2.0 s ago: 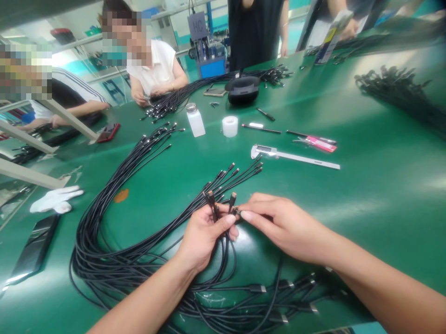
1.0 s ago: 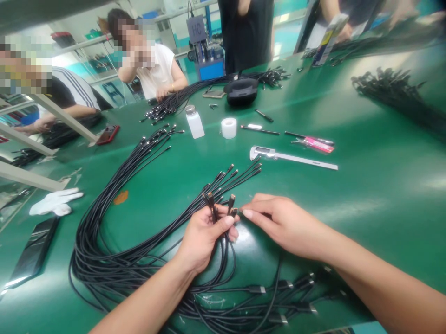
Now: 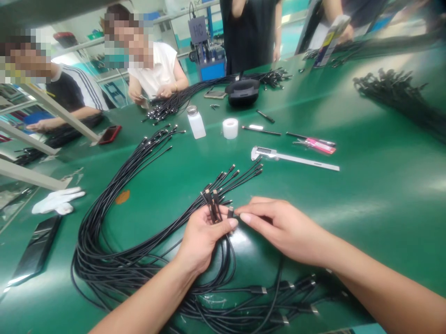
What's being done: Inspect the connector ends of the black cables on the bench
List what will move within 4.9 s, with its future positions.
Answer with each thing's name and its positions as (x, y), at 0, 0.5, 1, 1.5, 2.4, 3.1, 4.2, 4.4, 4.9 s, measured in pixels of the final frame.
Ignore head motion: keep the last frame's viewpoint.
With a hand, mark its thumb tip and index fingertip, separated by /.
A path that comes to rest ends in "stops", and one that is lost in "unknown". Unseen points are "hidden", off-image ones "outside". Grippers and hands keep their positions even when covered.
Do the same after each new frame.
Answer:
bunch of black cables: (217, 213) (216, 215) (217, 216) (217, 215) (222, 216) (224, 219) (216, 218) stops
left hand: (239, 220)/(229, 213) (238, 220)/(230, 217) (239, 220)/(231, 216) (239, 222)/(229, 217) (244, 227)/(235, 218) (249, 229)/(238, 225) (236, 218)/(236, 214) stops
right hand: (242, 215)/(229, 221) (241, 218)/(228, 224) (240, 219)/(226, 222) (245, 213)/(243, 229) (245, 211)/(236, 216) (250, 209)/(241, 196) (242, 219)/(227, 219) stops

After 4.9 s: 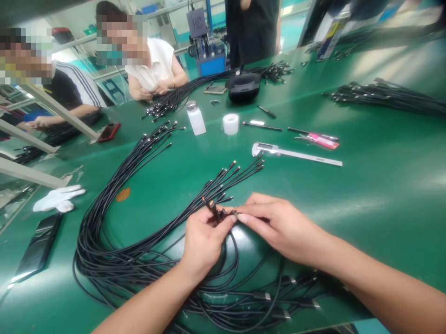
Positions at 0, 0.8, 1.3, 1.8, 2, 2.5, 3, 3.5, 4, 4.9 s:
left hand: (237, 216)/(238, 211) (239, 215)/(233, 211) (241, 217)/(239, 213) (242, 220)/(232, 211) (241, 217)/(229, 209) (237, 211)/(227, 209) (237, 213)/(229, 214) (238, 215)/(233, 217) (236, 218)/(232, 219) (239, 216)/(229, 215)
right hand: (241, 216)/(226, 215) (245, 212)/(240, 224) (243, 213)/(244, 228) (250, 203)/(248, 208) (249, 204)/(238, 200) (247, 206)/(245, 209) (245, 213)/(240, 225) (245, 215)/(239, 228) (246, 215)/(238, 229) (246, 214)/(244, 231)

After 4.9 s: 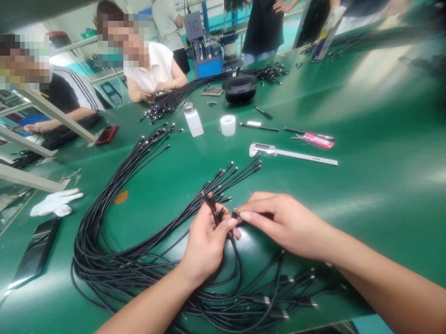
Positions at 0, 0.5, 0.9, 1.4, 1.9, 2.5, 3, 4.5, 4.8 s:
bunch of black cables: (217, 215) (220, 213) (224, 214) (239, 230) (219, 219) (215, 212) (216, 212) stops
left hand: (236, 216)/(227, 216) (241, 218)/(230, 212) (240, 230)/(236, 213) (256, 245)/(254, 242) (246, 228)/(240, 223) (234, 214)/(232, 214) (236, 215)/(231, 218) (239, 218)/(232, 219) (239, 219)/(233, 222)
right hand: (244, 214)/(241, 231) (243, 212)/(255, 223) (249, 203)/(238, 194) (242, 208)/(242, 206) (238, 216)/(232, 220) (238, 212)/(234, 207) (240, 213)/(232, 225) (241, 218)/(236, 230) (242, 218)/(234, 228)

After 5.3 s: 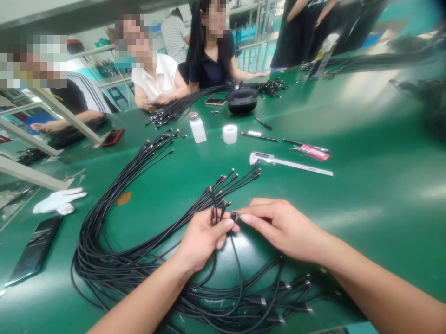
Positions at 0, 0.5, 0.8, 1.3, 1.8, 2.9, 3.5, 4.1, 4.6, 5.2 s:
left hand: (237, 218)/(233, 221) (240, 220)/(233, 223) (241, 221)/(234, 223) (240, 220)/(234, 223) (241, 223)/(227, 219) (234, 222)/(226, 224) (236, 223)/(225, 223) (238, 225)/(229, 226) (237, 228)/(229, 229) (245, 228)/(233, 228)
right hand: (242, 216)/(238, 231) (242, 219)/(235, 233) (241, 219)/(237, 233) (243, 211)/(234, 220) (241, 217)/(232, 219) (238, 222)/(231, 230) (240, 219)/(235, 229) (240, 220)/(233, 231) (238, 222)/(226, 227) (240, 216)/(231, 213)

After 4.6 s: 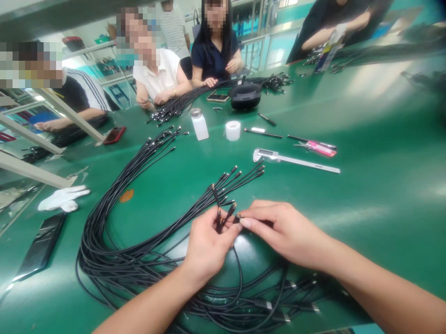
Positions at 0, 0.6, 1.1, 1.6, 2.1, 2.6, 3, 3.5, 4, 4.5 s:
bunch of black cables: (222, 220) (225, 220) (218, 211) (217, 213) (219, 217) stops
left hand: (241, 226)/(233, 227) (249, 227)/(237, 226) (233, 207)/(230, 204) (238, 213)/(229, 212) (239, 216)/(232, 216) stops
right hand: (243, 220)/(230, 225) (245, 214)/(235, 211) (254, 213)/(266, 222) (245, 213)/(232, 214) (244, 216)/(238, 228) (245, 216)/(237, 228) (246, 214)/(235, 222) (245, 216)/(230, 217) (249, 207)/(237, 208) (245, 214)/(230, 218)

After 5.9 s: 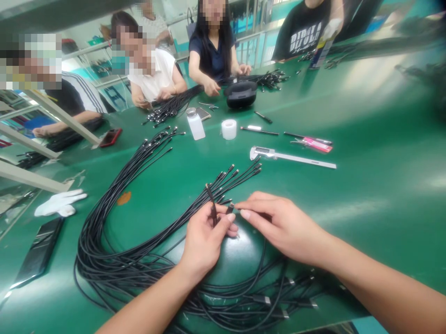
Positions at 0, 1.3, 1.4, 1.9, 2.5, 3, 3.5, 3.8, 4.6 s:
left hand: (235, 214)/(229, 213) (231, 210)/(230, 203) (231, 211)/(229, 203) (233, 211)/(232, 204) (233, 212)/(233, 206) (232, 210)/(231, 203) (235, 212)/(232, 206) (234, 227)/(229, 205) (234, 219)/(225, 214)
right hand: (243, 212)/(229, 214) (246, 206)/(234, 198) (245, 207)/(234, 202) (243, 211)/(238, 228) (243, 212)/(241, 231) (244, 207)/(233, 215) (245, 211)/(250, 223) (248, 208)/(254, 213) (240, 220)/(228, 222)

